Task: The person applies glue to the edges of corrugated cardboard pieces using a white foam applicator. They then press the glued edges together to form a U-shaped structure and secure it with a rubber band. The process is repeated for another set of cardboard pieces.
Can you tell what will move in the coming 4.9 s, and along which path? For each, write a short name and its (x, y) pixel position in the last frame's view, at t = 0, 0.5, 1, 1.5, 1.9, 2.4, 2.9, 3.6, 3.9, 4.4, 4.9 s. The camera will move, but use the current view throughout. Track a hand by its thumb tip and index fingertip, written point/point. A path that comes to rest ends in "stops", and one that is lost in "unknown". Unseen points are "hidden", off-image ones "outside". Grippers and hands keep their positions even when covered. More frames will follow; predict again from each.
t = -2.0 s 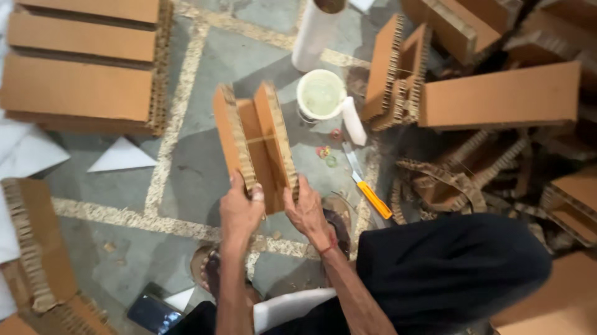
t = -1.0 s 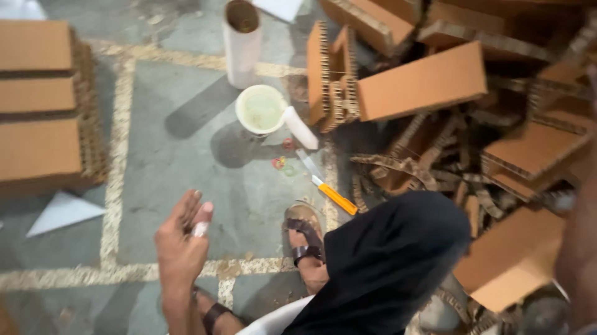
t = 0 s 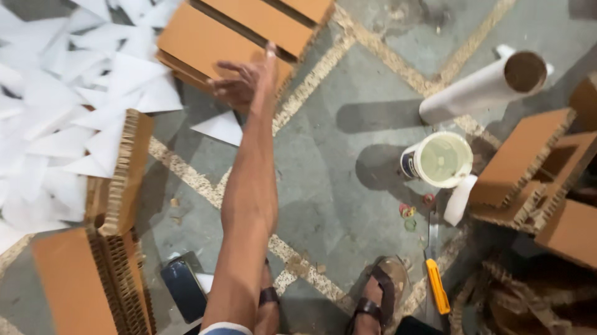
grooved three-panel honeycomb cardboard sheet: (244, 23) (265, 39) (309, 137) (315, 145) (313, 145) (321, 150) (327, 152) (327, 147) (328, 149) (335, 147) (334, 146)
white foam glue applicator: (459, 199) (459, 199) (459, 199) (475, 192) (483, 133) (456, 133) (506, 137) (493, 150) (483, 154) (464, 176) (390, 212)
left hand: (272, 48)/(213, 63) (281, 81)/(216, 84) (305, 184)/(252, 154) (282, 174)/(277, 171) (278, 175)/(278, 168) (289, 174)/(281, 167) (291, 174)/(284, 175) (279, 161)/(282, 176) (283, 160)/(287, 176) (289, 157)/(295, 161) (291, 152)/(300, 157)
right hand: (520, 273)/(537, 266) (477, 236)/(470, 217) (446, 174)/(430, 192) (488, 192)/(474, 183) (470, 138)/(478, 131) (443, 143)/(454, 138) (502, 135)/(504, 135) (492, 148)/(489, 149) (483, 151)/(481, 153) (469, 176)/(461, 181) (368, 212)/(390, 203)

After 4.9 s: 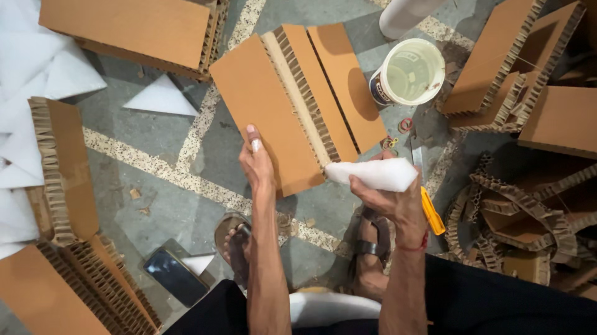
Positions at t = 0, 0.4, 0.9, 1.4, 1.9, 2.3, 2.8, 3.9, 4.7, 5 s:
grooved three-panel honeycomb cardboard sheet: (300, 107) (302, 108) (307, 120) (308, 119) (309, 123) (310, 126) (310, 125) (314, 132) (311, 130) (310, 129)
white foam glue applicator: (373, 173) (363, 154) (332, 55) (351, 122) (332, 29) (334, 42) (347, 79) (345, 37) (328, 56) (330, 100)
left hand: (250, 129)/(264, 131) (255, 130)/(265, 136) (261, 137)/(268, 143) (259, 139)/(267, 147) (260, 142)/(266, 149) (260, 144)/(265, 151) stops
right hand: (349, 178)/(372, 162) (339, 150)/(348, 146) (310, 49)/(321, 48) (337, 138)/(344, 122) (309, 34)/(316, 42) (315, 48)/(321, 47) (331, 90)/(336, 83) (320, 50)/(325, 49) (313, 59)/(322, 49) (313, 107)/(319, 102)

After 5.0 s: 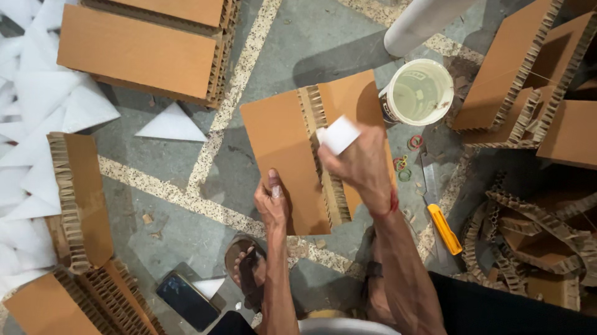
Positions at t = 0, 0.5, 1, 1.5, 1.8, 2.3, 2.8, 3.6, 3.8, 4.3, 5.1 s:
grooved three-panel honeycomb cardboard sheet: (319, 154) (320, 155) (311, 150) (304, 148) (303, 148) (302, 134) (305, 131) (301, 133) (302, 132) (299, 144) (298, 143)
white foam glue applicator: (337, 136) (347, 103) (374, 180) (370, 204) (359, 173) (376, 204) (359, 135) (366, 155) (362, 183) (486, 139) (418, 93)
left hand: (272, 172)/(278, 178) (271, 172)/(277, 175) (264, 171)/(278, 177) (256, 170)/(276, 171) (257, 167)/(276, 169) (255, 153)/(274, 155) (257, 147)/(276, 152) (253, 149)/(272, 154) (251, 149)/(270, 153) (246, 159)/(236, 169) (293, 122)/(275, 91)
right hand: (321, 141)/(327, 135) (323, 106)/(331, 98) (356, 188)/(357, 169) (357, 210)/(360, 193) (334, 185)/(343, 172) (358, 221)/(363, 201) (338, 143)/(341, 137) (345, 173)/(349, 158) (341, 195)/(345, 170) (448, 133)/(472, 124) (408, 109)/(420, 96)

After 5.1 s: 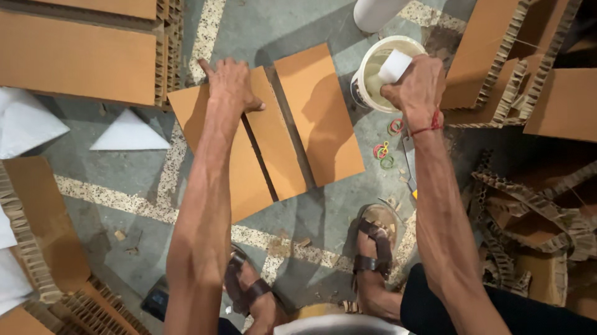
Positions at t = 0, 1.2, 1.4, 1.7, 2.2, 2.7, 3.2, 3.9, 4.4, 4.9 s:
grooved three-panel honeycomb cardboard sheet: (271, 133) (262, 149) (259, 150) (257, 153) (260, 170) stops
white foam glue applicator: (394, 67) (454, 100) (444, 110) (378, 141) (320, 193) (321, 176) (329, 174) (326, 185) (320, 207) (301, 182)
left hand: (262, 110)/(238, 77) (240, 131)/(226, 95) (240, 129)/(228, 94) (240, 130)/(229, 102) (241, 154)/(237, 130) (246, 153)/(244, 134) (250, 155)/(243, 134) (246, 154)/(239, 135) (243, 155)/(238, 138) (239, 156)/(235, 139)
right hand: (384, 87)/(396, 70) (448, 98)/(447, 100) (438, 107)/(437, 111) (378, 142)/(377, 146) (298, 177)/(306, 166) (299, 165)/(307, 156) (300, 167)/(310, 157) (300, 178)/(307, 169) (305, 209)/(311, 203) (288, 170)/(292, 153)

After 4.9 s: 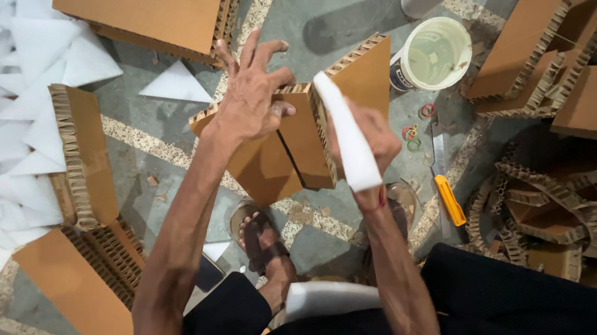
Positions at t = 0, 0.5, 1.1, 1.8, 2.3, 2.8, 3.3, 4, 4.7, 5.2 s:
grooved three-panel honeycomb cardboard sheet: (300, 132) (302, 131) (301, 131) (307, 124) (305, 128) (305, 126) (309, 113) (312, 110) (311, 108) (307, 107)
white foam glue applicator: (348, 132) (375, 110) (360, 173) (361, 168) (359, 159) (370, 156) (457, 47) (520, 36) (427, 110) (368, 113)
left hand: (286, 109)/(286, 91) (288, 109)/(289, 89) (287, 103)/(286, 85) (303, 80)/(303, 53) (320, 195)/(317, 195) (318, 182)/(325, 180) (327, 168)/(333, 161) (322, 168)/(332, 160) (323, 162)/(336, 155) (325, 160)/(336, 156)
right hand: (338, 120)/(346, 103) (343, 110)/(351, 99) (353, 177)/(361, 177) (345, 179)/(352, 168) (343, 167)/(350, 155) (357, 169)/(362, 147) (441, 61)/(453, 45) (493, 48)/(502, 46) (409, 122)/(413, 116) (347, 116)/(355, 111)

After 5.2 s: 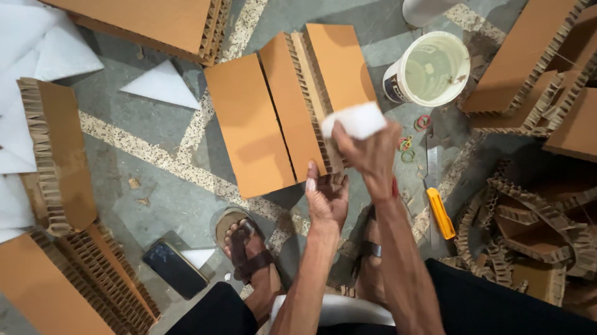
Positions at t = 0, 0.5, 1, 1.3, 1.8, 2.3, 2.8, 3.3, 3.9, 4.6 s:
white foam glue applicator: (354, 121) (361, 141) (349, 123) (383, 145) (367, 163) (367, 161) (484, 77) (471, 66) (494, 45) (501, 54)
left hand: (310, 164)/(322, 160) (310, 162)/(322, 159) (311, 164)/(321, 158) (312, 163)/(323, 157) (310, 162)/(322, 154) (309, 158)/(321, 150) (335, 176)/(310, 166) (306, 146)/(308, 103) (314, 164)/(313, 125) (319, 166)/(313, 124)
right hand: (334, 124)/(342, 119) (343, 157)/(350, 142) (326, 136)/(338, 122) (356, 161)/(364, 140) (349, 176)/(357, 155) (350, 179)/(360, 156) (449, 77)/(473, 65) (440, 75)/(452, 62) (456, 68)/(483, 37) (477, 76)/(490, 75)

